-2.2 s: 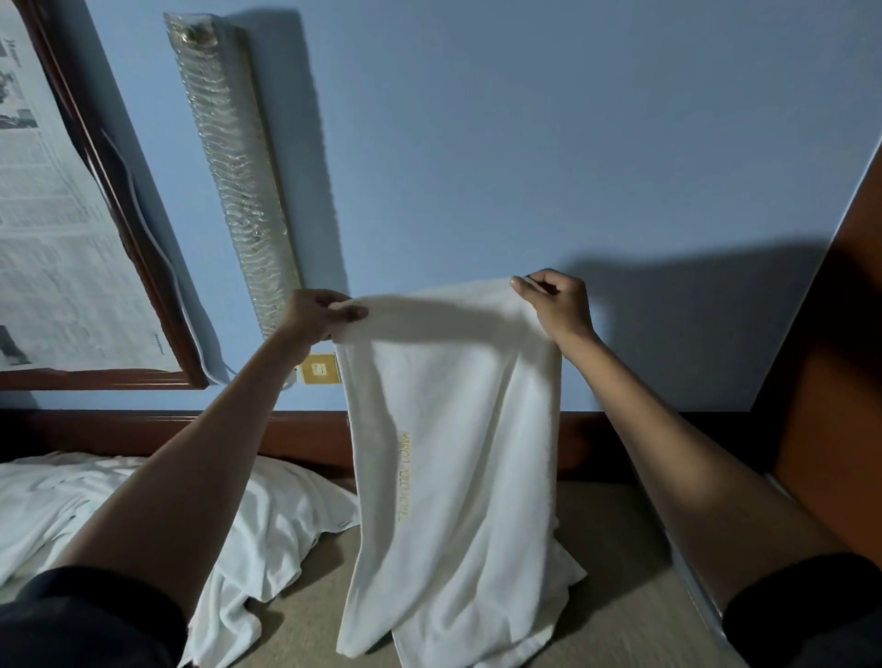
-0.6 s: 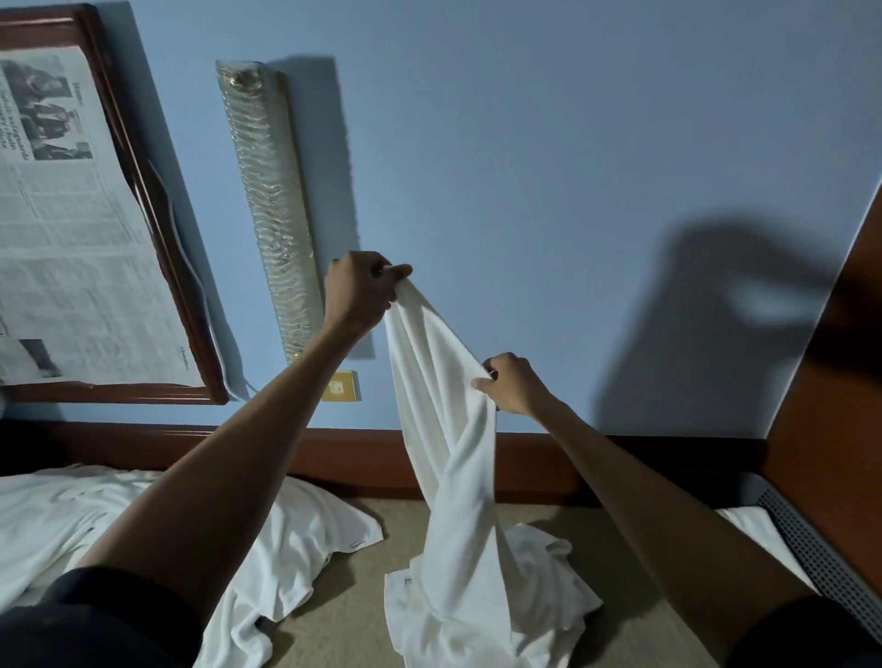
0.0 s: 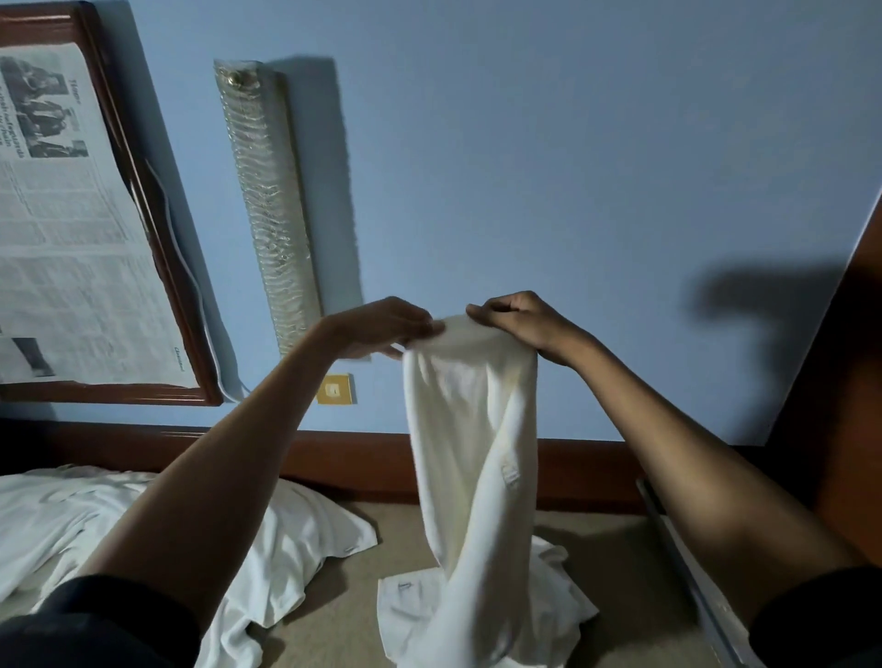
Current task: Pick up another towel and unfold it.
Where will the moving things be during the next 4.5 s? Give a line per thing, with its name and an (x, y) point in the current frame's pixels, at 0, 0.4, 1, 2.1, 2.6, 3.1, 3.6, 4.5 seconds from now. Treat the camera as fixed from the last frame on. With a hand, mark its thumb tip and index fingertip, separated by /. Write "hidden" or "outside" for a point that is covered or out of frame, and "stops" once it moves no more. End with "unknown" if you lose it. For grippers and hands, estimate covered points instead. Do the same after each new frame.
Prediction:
white towel with gold lettering: (480, 510) (462, 474) (488, 496) (480, 492) (468, 485) (456, 474) (474, 483) (409, 484)
left hand: (442, 327)/(423, 343) (367, 300)/(363, 318) (452, 338)/(443, 350) (475, 344)/(466, 356) (472, 313)/(469, 331) (464, 284)/(460, 304) (429, 279)/(411, 307) (404, 297)/(376, 314)
right hand: (468, 305)/(473, 333) (505, 330)/(514, 351) (478, 319)/(501, 344) (473, 321)/(494, 343) (487, 313)/(504, 336) (475, 328)/(471, 335) (487, 314)/(491, 347) (441, 322)/(450, 344)

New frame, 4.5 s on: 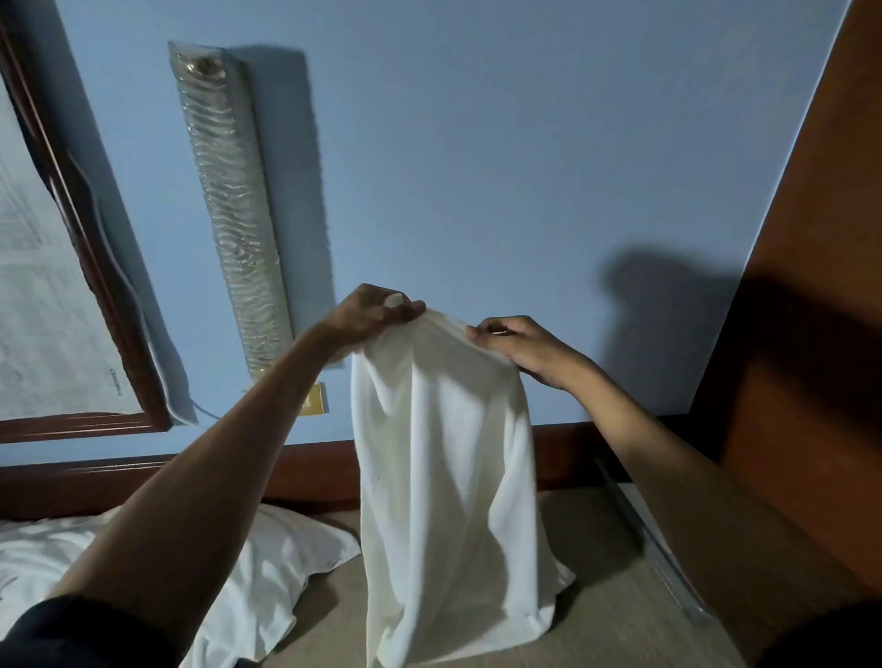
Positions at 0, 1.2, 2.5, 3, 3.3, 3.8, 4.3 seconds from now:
white towel with gold lettering: (448, 489) (421, 490) (416, 485) (421, 470) (441, 498) (469, 462) (449, 461)
left hand: (423, 307)/(397, 325) (434, 346)/(414, 362) (417, 259)/(407, 279) (363, 265)/(367, 286) (446, 368)/(449, 345) (435, 273)/(438, 292) (403, 308)/(390, 313)
right hand: (465, 331)/(469, 350) (456, 329)/(461, 335) (460, 370)/(452, 381) (459, 345)/(457, 365) (454, 314)/(460, 337) (485, 305)/(478, 331) (498, 336)/(495, 350)

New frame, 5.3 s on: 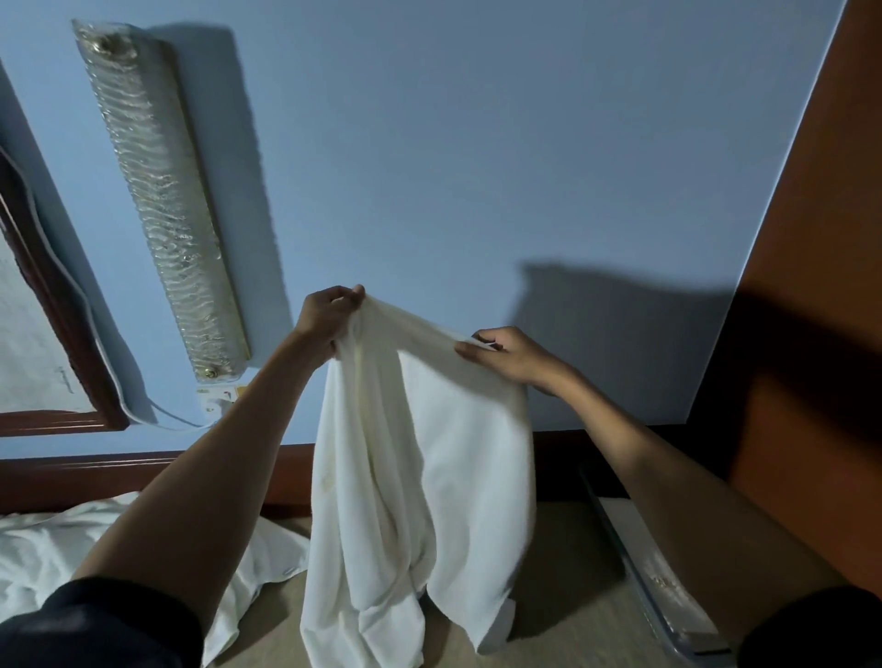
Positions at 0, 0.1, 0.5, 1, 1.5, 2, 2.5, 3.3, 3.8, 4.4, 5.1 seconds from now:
white towel with gold lettering: (418, 475) (418, 479) (421, 478) (424, 536) (414, 551) (406, 527) (384, 456) (335, 443) (319, 437) (309, 421) (320, 467)
left hand: (363, 285)/(362, 306) (355, 288)/(354, 303) (325, 304)/(330, 314) (423, 367)/(431, 364) (446, 389)/(435, 381) (393, 359)/(398, 359) (303, 264)/(313, 262) (100, 251)/(119, 242) (42, 267)/(64, 260) (24, 277)/(49, 268) (62, 323)/(77, 314)
right hand: (454, 345)/(487, 364) (464, 348)/(483, 370) (505, 367)/(515, 380) (473, 348)/(459, 348) (454, 363)/(452, 358) (431, 389)/(455, 405) (416, 311)/(467, 315) (475, 317)/(508, 317) (522, 302)/(529, 276) (514, 244)/(530, 255) (553, 301)/(557, 318)

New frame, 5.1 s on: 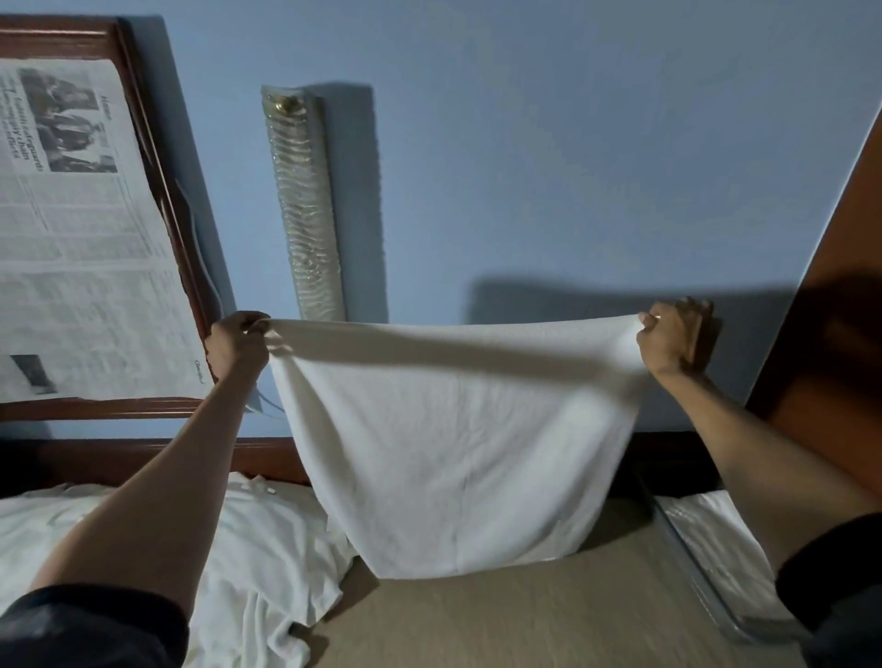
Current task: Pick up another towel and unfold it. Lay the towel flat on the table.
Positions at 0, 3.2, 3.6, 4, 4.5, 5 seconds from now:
white towel with gold lettering: (462, 448) (528, 614) (526, 613) (524, 612) (522, 599) (521, 597)
right hand: (653, 319)/(651, 333) (629, 478)/(627, 479) unknown

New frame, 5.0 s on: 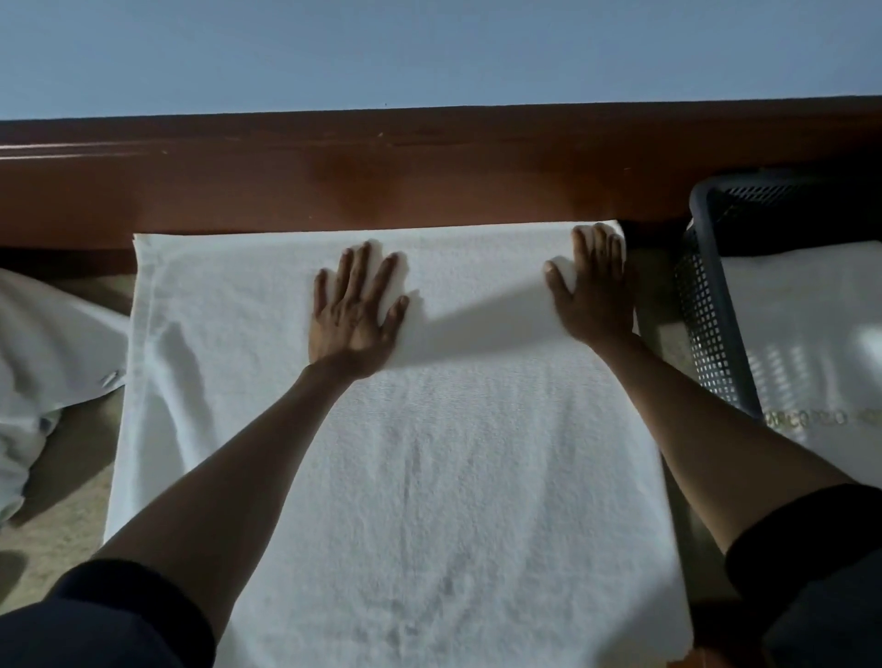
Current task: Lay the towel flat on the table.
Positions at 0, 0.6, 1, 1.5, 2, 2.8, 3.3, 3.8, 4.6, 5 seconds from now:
white towel with gold lettering: (400, 448) (405, 449) (400, 458) (396, 448) (387, 481) (376, 543) (358, 557) (360, 536) (359, 523) (377, 488)
left hand: (401, 298)/(389, 253) (310, 326)/(299, 280) (230, 299)/(202, 253) (219, 385)/(200, 334) (100, 531)/(99, 527) outside outside outside (90, 595)/(76, 630) (74, 538)/(86, 544)
right hand: (554, 265)/(582, 234) (383, 296)/(395, 267) (377, 299)/(397, 267) (326, 373)/(341, 333) (336, 472)/(364, 419) (316, 631)/(360, 562) (322, 619)/(361, 556) (322, 619)/(359, 557) (326, 566)/(358, 558) (323, 480)/(338, 479)

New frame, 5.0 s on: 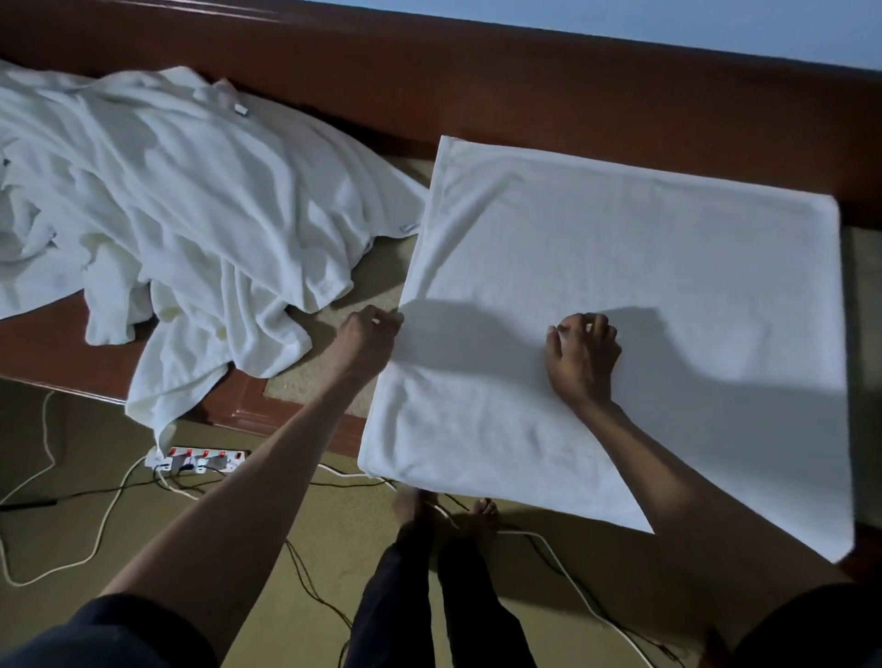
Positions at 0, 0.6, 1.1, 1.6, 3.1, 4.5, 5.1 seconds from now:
white towel with gold lettering: (620, 337) (614, 319) (602, 307) (607, 301) (605, 328) (617, 368) (618, 371)
left hand: (395, 316)/(391, 327) (435, 233)/(422, 247) (439, 203)/(431, 203) (437, 182)/(427, 154) (438, 335)/(434, 293) (596, 428)/(596, 382) (579, 485)/(579, 488)
right hand: (557, 335)/(566, 338) (535, 240)/(545, 247) (529, 225)/(550, 216) (532, 224)/(553, 212) (541, 291)/(559, 266) (741, 476)/(762, 441) (791, 598)/(787, 580)

